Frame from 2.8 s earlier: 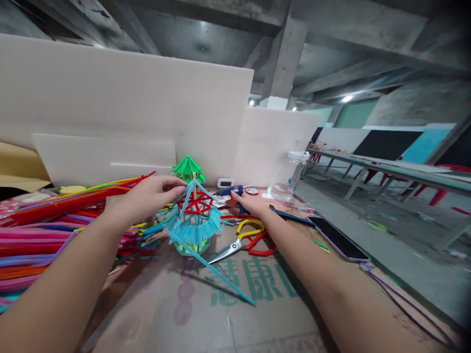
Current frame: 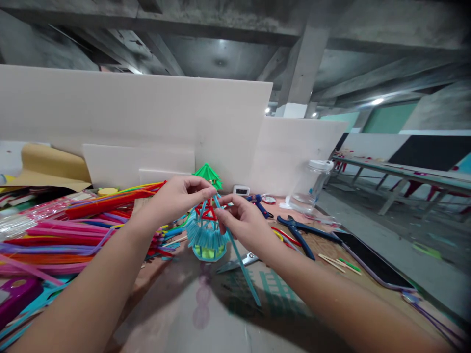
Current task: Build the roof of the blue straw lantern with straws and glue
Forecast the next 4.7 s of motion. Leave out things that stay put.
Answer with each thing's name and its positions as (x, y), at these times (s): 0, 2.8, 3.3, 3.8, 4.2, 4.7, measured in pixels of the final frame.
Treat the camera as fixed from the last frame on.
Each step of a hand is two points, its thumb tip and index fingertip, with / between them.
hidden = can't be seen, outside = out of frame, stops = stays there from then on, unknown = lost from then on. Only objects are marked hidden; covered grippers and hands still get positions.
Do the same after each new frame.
blue straw lantern: (208, 229) (220, 229) stops
long light blue straw: (237, 251) (226, 246) stops
translucent plastic sheet: (232, 312) (253, 324) (251, 318) (251, 318) (251, 318) (244, 285)
left hand: (217, 189)/(213, 196) outside (367, 332)/(329, 281) outside outside (315, 334)/(321, 343)

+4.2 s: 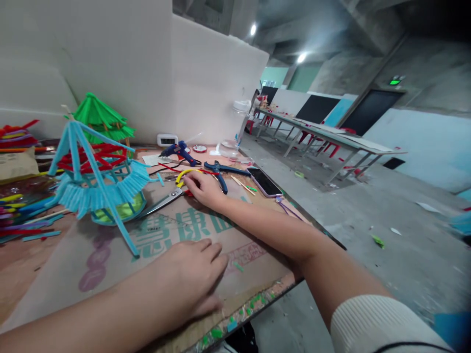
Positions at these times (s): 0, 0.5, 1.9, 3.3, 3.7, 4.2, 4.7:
long light blue straw: (103, 192) (103, 192) (103, 192) (103, 192) (103, 192) (103, 192) (69, 213)
translucent plastic sheet: (155, 252) (150, 229) (163, 245) stops
left hand: (222, 296)/(225, 267) (207, 243)/(214, 246) unknown
right hand: (184, 179)/(184, 184) (257, 134)/(264, 167) outside/(163, 57) (104, 155)/(125, 164) (99, 159)/(92, 162) (104, 164)/(103, 166) (102, 165)/(95, 163)

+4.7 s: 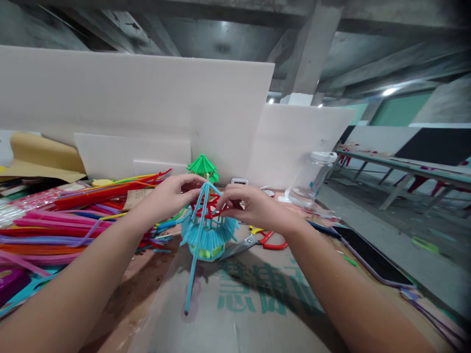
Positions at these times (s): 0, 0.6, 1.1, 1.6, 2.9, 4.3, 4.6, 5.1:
left hand: (207, 191)/(211, 186) (208, 192)/(211, 189) (208, 191)/(212, 188) (208, 191)/(211, 185) (197, 171)/(194, 171) (208, 186)/(209, 186) stops
right hand: (220, 214)/(216, 212) (215, 216)/(210, 218) (216, 215)/(211, 219) (222, 247)/(228, 252) (254, 201)/(261, 209) (219, 188)/(209, 188) (218, 189)/(209, 189) (254, 168)/(260, 174)

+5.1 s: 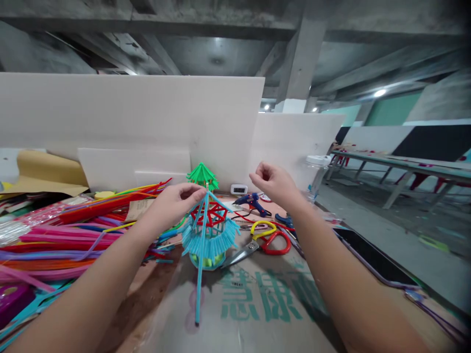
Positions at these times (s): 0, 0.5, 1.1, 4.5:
long light blue straw: (201, 258) (202, 258) (197, 268) (202, 254)
left hand: (208, 192)/(206, 195) (209, 204)/(209, 198) (203, 218)/(210, 202) (200, 226)/(206, 193)
right hand: (251, 175)/(256, 181) (255, 207)/(260, 204) (256, 205)/(256, 199) (243, 221)/(239, 215)

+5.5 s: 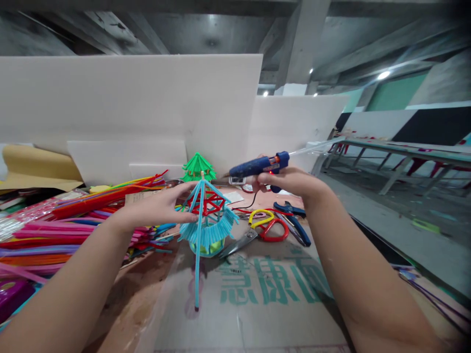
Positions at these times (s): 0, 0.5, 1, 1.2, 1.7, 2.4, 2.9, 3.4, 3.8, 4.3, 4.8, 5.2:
dark blue glue gun: (259, 168) (247, 185) (247, 190) (244, 191) stops
long light blue straw: (199, 245) (194, 243) (199, 246) (209, 241) (217, 236) (219, 236) (218, 235) (218, 207) (219, 204) stops
left hand: (197, 216)/(203, 183) (197, 214)/(203, 187) (199, 215)/(204, 186) (206, 214)/(207, 184) (211, 215)/(212, 190) (200, 183)/(204, 184) (200, 182)/(204, 184) (211, 207)/(208, 180) (211, 206)/(213, 184) (216, 204)/(214, 186) stops
right hand: (253, 179)/(252, 187) (245, 192)/(246, 189) (250, 195)/(252, 193) (261, 187)/(263, 189) (216, 184)/(232, 198) (215, 224)/(222, 223) (212, 228)/(223, 213) (225, 219)/(226, 214) (227, 215)/(226, 210) (228, 213)/(232, 212) (226, 215)/(227, 213) (225, 216)/(228, 215)

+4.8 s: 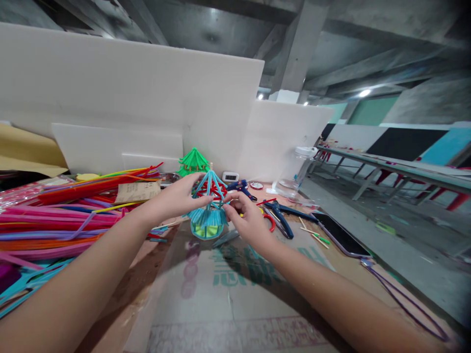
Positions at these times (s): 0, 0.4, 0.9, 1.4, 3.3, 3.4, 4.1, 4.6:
long light blue straw: (221, 194) (221, 194) (223, 227) (223, 227) (219, 205) (221, 227) stops
left hand: (215, 197)/(213, 181) (215, 198)/(213, 180) (211, 199)/(213, 176) (213, 199)/(216, 175) (208, 191)/(208, 171) (196, 175)/(197, 169) (203, 176)/(202, 165) (215, 191)/(215, 178)
right hand: (224, 206)/(224, 205) (223, 207)/(225, 206) (230, 201)/(229, 199) (229, 206)/(219, 200) (247, 352)/(235, 322) (237, 205)/(241, 208) (237, 201)/(238, 199) (232, 211)/(219, 200)

